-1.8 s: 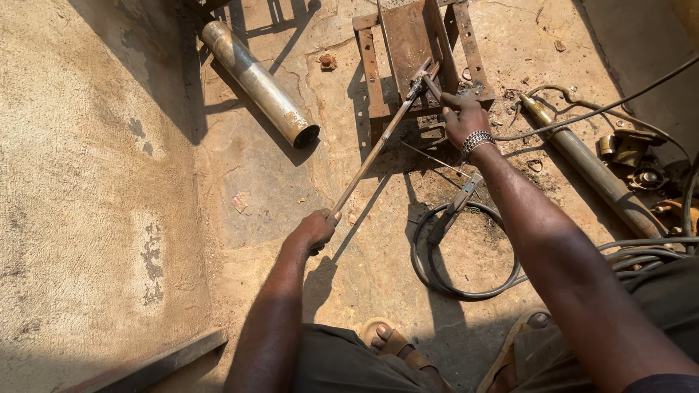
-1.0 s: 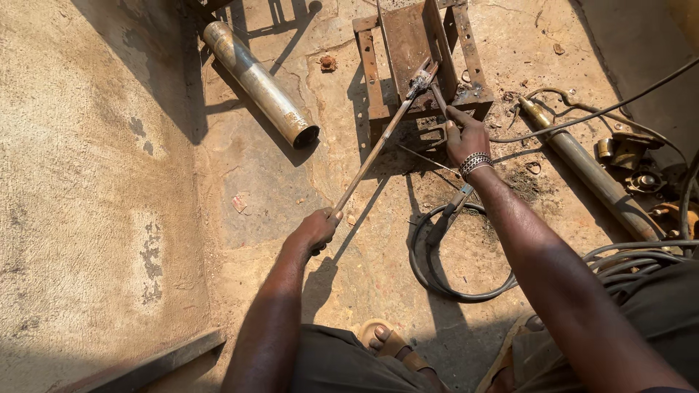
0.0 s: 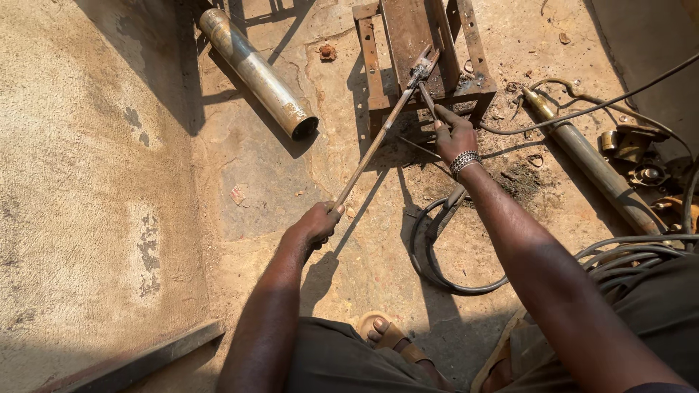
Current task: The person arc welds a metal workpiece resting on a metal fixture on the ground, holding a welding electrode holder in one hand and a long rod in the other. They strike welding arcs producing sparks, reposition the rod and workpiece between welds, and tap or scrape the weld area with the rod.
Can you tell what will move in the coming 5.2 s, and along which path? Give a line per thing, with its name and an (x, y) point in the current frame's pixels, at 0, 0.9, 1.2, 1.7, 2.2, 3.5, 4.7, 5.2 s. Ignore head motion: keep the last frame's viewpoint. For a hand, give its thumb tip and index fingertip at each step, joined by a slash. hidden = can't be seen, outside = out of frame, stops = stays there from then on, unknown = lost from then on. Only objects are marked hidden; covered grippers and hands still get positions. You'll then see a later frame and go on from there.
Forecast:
short metal chipping bar: (430, 106) (449, 76) (429, 81) (433, 78) (421, 97) (432, 106) (427, 99) (423, 98)
left hand: (343, 208)/(341, 218) (344, 201)/(338, 223) (343, 197)/(336, 223) (342, 197)/(334, 224) (341, 200)/(333, 226) (339, 199)/(329, 197) (349, 191)/(347, 216) (348, 188)/(347, 214)
right hand: (437, 123)/(440, 99) (437, 115)/(445, 90) (438, 106)/(444, 80) (440, 107)/(447, 80) (432, 118)/(437, 96) (439, 124)/(441, 113) (430, 118)/(424, 125) (428, 114)/(419, 128)

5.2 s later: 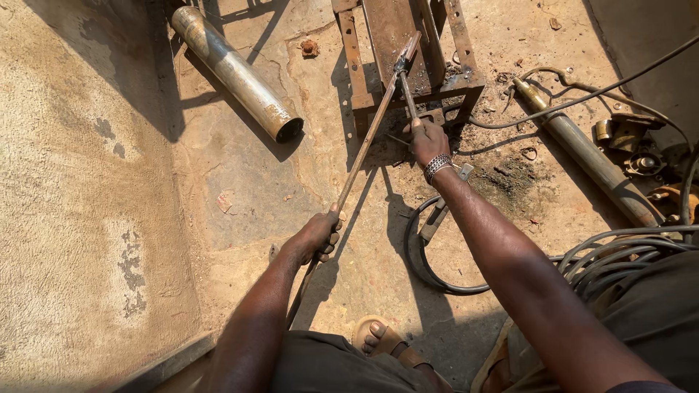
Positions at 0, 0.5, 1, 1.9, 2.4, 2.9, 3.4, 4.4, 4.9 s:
short metal chipping bar: (410, 102) (424, 85) (424, 80) (417, 89) (417, 88) (420, 89) (424, 90) (426, 91) (419, 85)
right hand: (416, 119)/(407, 134) (426, 109)/(421, 115) (427, 106)/(423, 120) (434, 107)/(434, 101) (430, 108)/(433, 98) (434, 109)/(434, 97) (440, 109)/(439, 95) (440, 114)/(440, 101) (436, 105)/(437, 92)

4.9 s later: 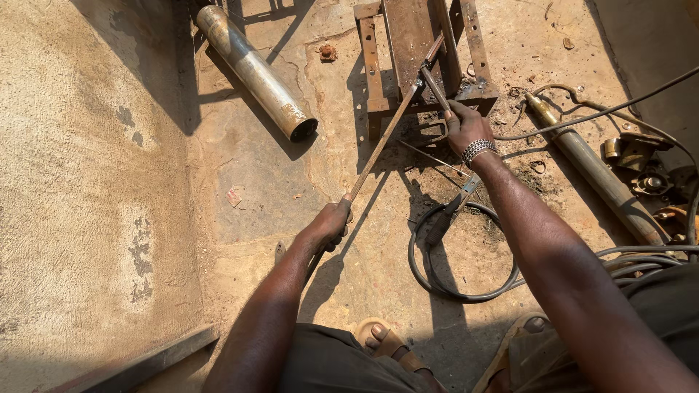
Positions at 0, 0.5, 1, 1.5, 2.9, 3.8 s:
long metal rod with forked welded end: (364, 175) (364, 172) (363, 173) (353, 174) (350, 177) (349, 180)
short metal chipping bar: (437, 93) (433, 96) (434, 102) (458, 70) (427, 91) (450, 60)
left hand: (346, 191)/(346, 220) (345, 192)/(345, 220) (344, 192)/(343, 220) (340, 197)/(336, 215) (339, 199)/(329, 216) (338, 204)/(328, 218)
right hand: (452, 112)/(454, 100) (451, 112)/(450, 103) (451, 118)/(451, 109) (460, 110)/(468, 85) (451, 115)/(439, 92) (458, 103)/(458, 83)

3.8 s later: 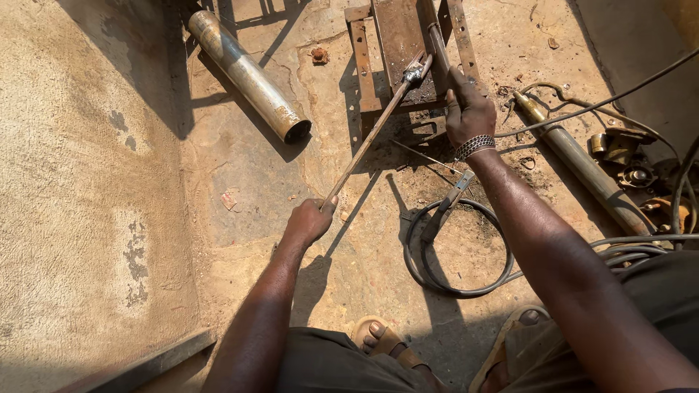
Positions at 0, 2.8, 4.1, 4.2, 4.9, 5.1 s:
long metal rod with forked welded end: (345, 176) (335, 206) (355, 181) stops
short metal chipping bar: (441, 57) hidden (426, 97) (430, 84) (449, 80) (438, 98)
left hand: (335, 199)/(325, 214) (330, 217)/(322, 235) (341, 208)/(338, 221) (341, 208)/(338, 223) (338, 209)/(336, 221) (340, 211)/(337, 216)
right hand: (449, 98)/(449, 78) (488, 157)/(487, 157) (438, 124)/(436, 100) (436, 121)/(435, 97) (448, 116)/(450, 93) (445, 117)/(447, 96)

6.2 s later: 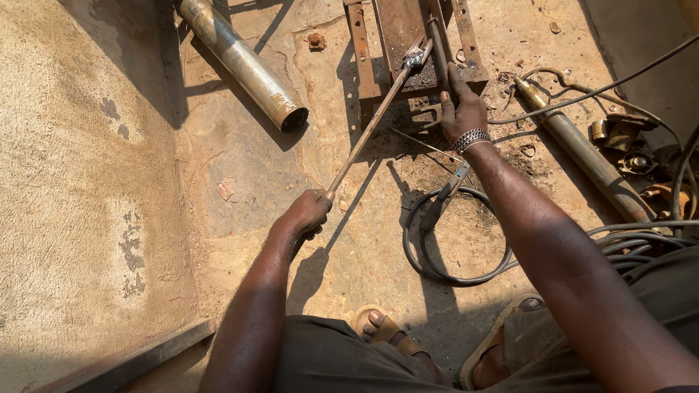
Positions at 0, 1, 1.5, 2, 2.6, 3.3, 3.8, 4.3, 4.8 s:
long metal rod with forked welded end: (346, 167) (360, 168) (357, 165) (347, 165) (348, 171) (346, 162) stops
short metal chipping bar: (440, 56) (450, 60) (453, 57) (445, 56) (431, 69) (447, 53) (424, 69) (428, 76) (429, 76)
left hand: (332, 192)/(327, 210) (346, 208)/(340, 218) (342, 199)/(339, 210) (326, 187)/(334, 206) (331, 188)/(340, 207) (323, 179)/(331, 199) stops
right hand: (441, 95)/(446, 63) (444, 99)/(453, 70) (446, 98)/(454, 67) (438, 103)/(445, 69) (431, 101)/(435, 91) (443, 90)/(436, 94) (435, 89)/(431, 100) (442, 90)/(442, 85) (446, 88)/(446, 80)

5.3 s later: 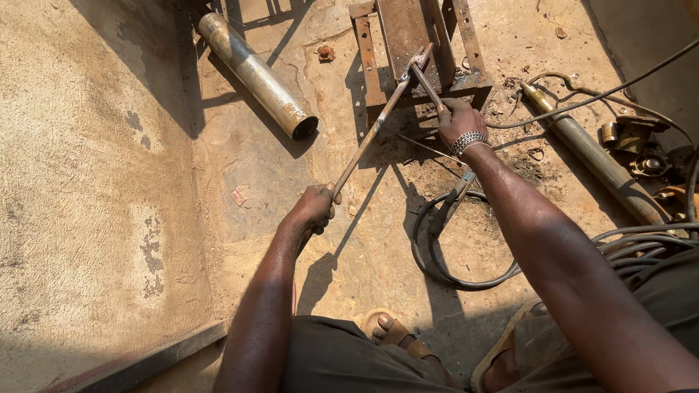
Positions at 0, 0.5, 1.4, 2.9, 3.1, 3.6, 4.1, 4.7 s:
long metal rod with forked welded end: (351, 167) (349, 167) (349, 170) (342, 167) (347, 168) (356, 171) (357, 180) (351, 175)
short metal chipping bar: (428, 87) (427, 82) (429, 64) (456, 91) (475, 98) (486, 97) (452, 108) (430, 90)
left hand: (328, 182)/(337, 202) (328, 182)/(337, 201) (328, 183)/(336, 202) (332, 183)/(330, 190) (340, 188)/(332, 184) (348, 190)/(341, 190) (344, 201)/(346, 216) (336, 195)/(339, 213)
right hand: (438, 99)/(439, 88) (443, 95)/(437, 79) (442, 99)/(438, 82) (473, 113)/(470, 96) (487, 120)/(487, 104) (496, 122)/(496, 105) (460, 133)/(464, 110) (445, 110)/(443, 85)

